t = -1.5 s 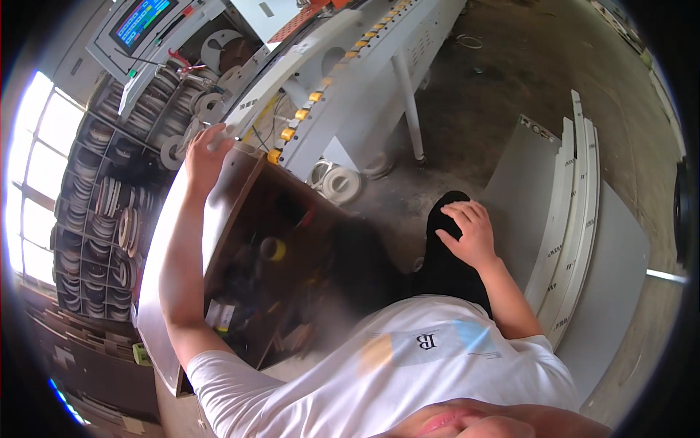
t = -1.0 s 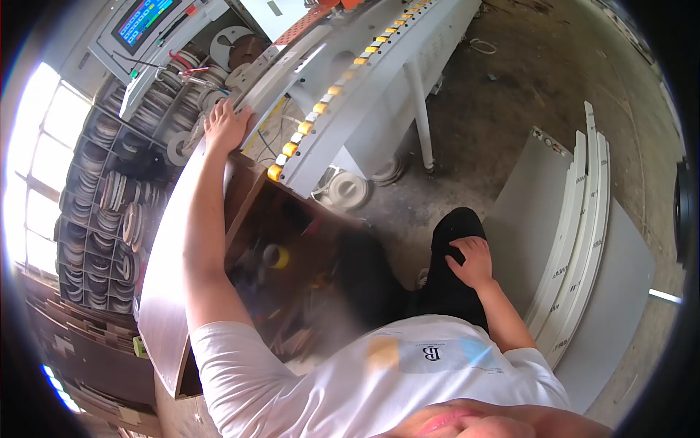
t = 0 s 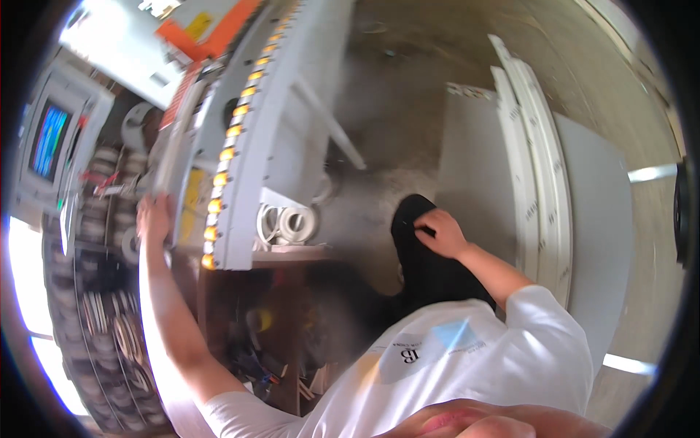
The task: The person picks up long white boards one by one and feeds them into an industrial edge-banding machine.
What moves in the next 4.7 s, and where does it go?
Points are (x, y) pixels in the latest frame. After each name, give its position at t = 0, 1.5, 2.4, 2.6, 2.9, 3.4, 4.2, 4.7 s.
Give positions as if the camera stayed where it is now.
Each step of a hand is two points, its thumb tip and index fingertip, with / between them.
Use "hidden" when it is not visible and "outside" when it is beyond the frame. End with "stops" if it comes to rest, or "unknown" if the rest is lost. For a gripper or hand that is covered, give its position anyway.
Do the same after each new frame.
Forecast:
white board strip: (173, 153) (167, 139) (166, 145) (164, 144) (165, 145) (156, 139) (159, 132) (162, 143)
long white board with printed film: (558, 186) (568, 219) (569, 212) (554, 218) (556, 214) (550, 225) (538, 200) (538, 200)
shorter white board with label: hidden hidden hidden hidden hidden hidden (563, 230) (567, 205)
left hand: (163, 195)/(149, 193) (152, 191)/(140, 186) stops
right hand: (422, 233)/(422, 224) (564, 276)/(568, 278) (557, 246)/(572, 252) (543, 247)/(562, 250) (537, 252)/(561, 243) (549, 248)/(562, 244) (562, 255)/(562, 263) (558, 230)/(575, 225)

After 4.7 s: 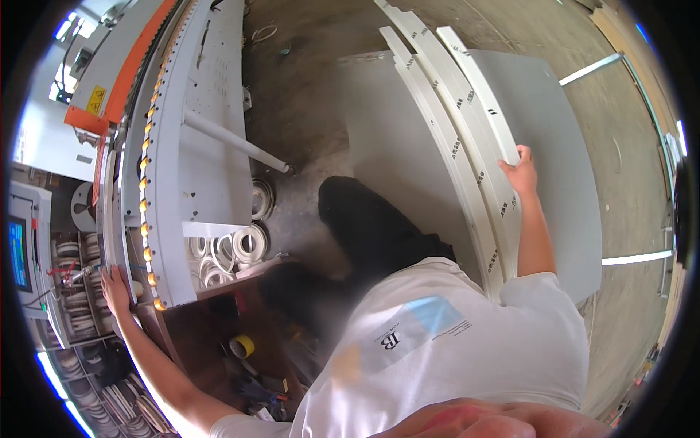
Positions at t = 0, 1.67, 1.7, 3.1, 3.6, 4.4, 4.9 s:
shorter white board with label: (502, 131) (485, 141) (488, 142) (486, 138) (484, 136) stops
right hand: (502, 159)/(519, 148) (486, 169)/(505, 147) (486, 169)/(505, 147) (484, 167)/(505, 148) (486, 161)/(506, 146) stops

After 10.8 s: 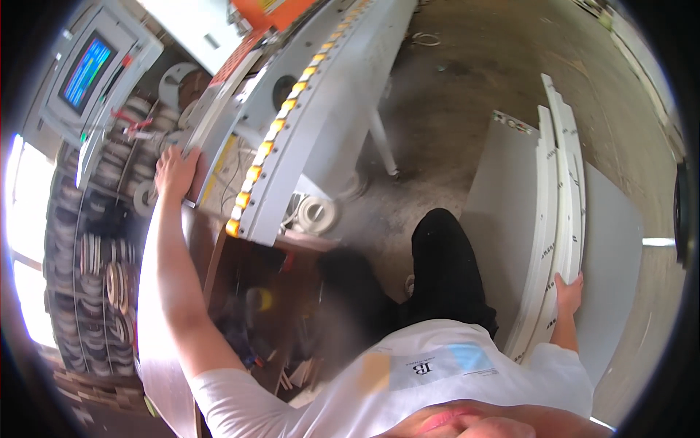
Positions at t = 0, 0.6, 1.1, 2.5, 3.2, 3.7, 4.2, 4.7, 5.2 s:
white board strip: (215, 104) (217, 104) (214, 104) (215, 99) (224, 81) (225, 86) (243, 65) hidden hidden
shorter white board with label: (572, 250) (569, 259) (569, 257) (575, 248) (574, 244) (567, 272) (582, 286) (506, 202) (459, 199)
left hand: (196, 151)/(178, 149) (193, 150)/(178, 145) (191, 151)/(177, 146) (200, 140)/(181, 139) (224, 101)/(203, 107) (216, 111)/(202, 111) (212, 100)/(206, 93) (446, 209)/(486, 194) (319, 225)/(334, 210)
right hand: (559, 275)/(582, 271) (557, 278)/(580, 273) (556, 278)/(580, 273) (559, 277)/(582, 274) (564, 277)/(582, 277) (554, 320)/(567, 323) (571, 320)/(586, 320) (550, 282)/(572, 273) (600, 200)/(631, 186)

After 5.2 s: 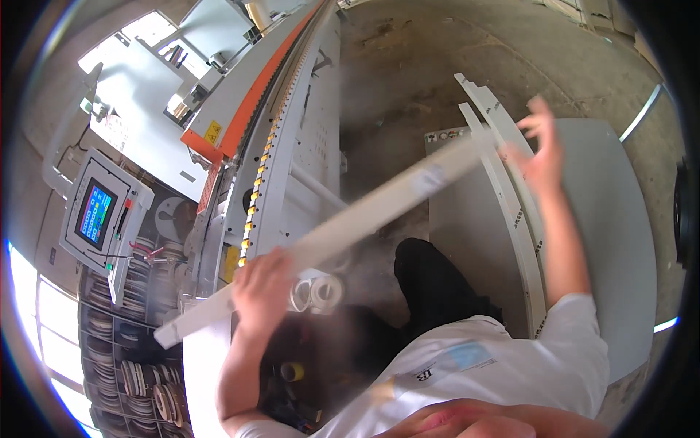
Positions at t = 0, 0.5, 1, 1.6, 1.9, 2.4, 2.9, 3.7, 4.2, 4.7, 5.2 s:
shorter white board with label: (355, 222) (199, 301) (198, 326) (200, 299) (197, 300) (194, 291) (191, 277) (193, 275) (194, 266) (194, 264) (197, 260)
left hand: (286, 279)/(285, 263) (201, 343)/(192, 328) (199, 345)/(191, 336) (207, 290)/(194, 279) (204, 285)/(189, 277) (202, 266)/(187, 265) (204, 255)/(190, 254) (200, 261)/(188, 255) (201, 261)/(187, 257) (200, 262)/(186, 259) (205, 251)/(189, 254)
right hand: (503, 146)/(529, 108) (624, 80)/(633, 82) (613, 91)/(622, 93) (540, 215)/(558, 199) (544, 214)/(559, 199) (546, 212)/(562, 197) (546, 213)/(560, 198) (545, 216)/(560, 201) (543, 217)/(558, 201) (542, 217)/(558, 201) (548, 215)/(563, 201)

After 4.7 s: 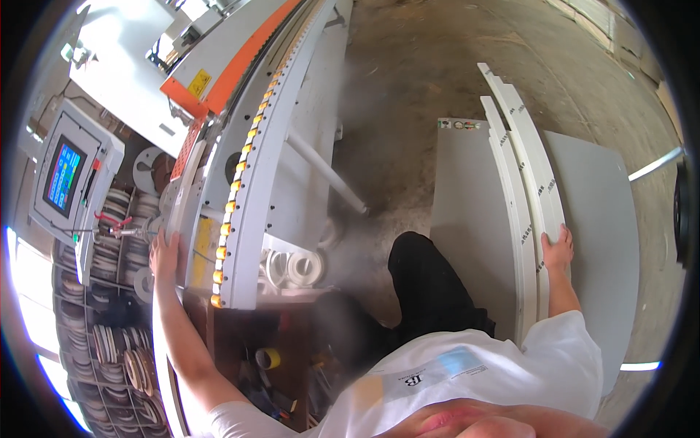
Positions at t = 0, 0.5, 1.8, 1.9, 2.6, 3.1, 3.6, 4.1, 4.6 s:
long white board with printed film: (548, 201) (548, 201) (548, 201) (548, 201) (548, 201) (548, 201) (558, 263) (568, 283) (580, 287)
shorter white board with label: (168, 235) (171, 231) (169, 245) (174, 230) (185, 186) (187, 174) (182, 156) hidden hidden
left hand: (175, 234)/(160, 228) (181, 222)/(163, 223) (174, 257)/(156, 251) (175, 241)/(158, 237) (183, 209)/(170, 212) (169, 223)/(165, 218) (166, 216)/(160, 212) stops
right hand: (546, 236)/(564, 224) (552, 235)/(569, 225) (554, 230)/(570, 221) (554, 231)/(570, 222) (559, 230)/(574, 224) (570, 302)/(573, 309) (566, 303)/(568, 310) (556, 308)/(567, 309) (564, 313)/(581, 307)

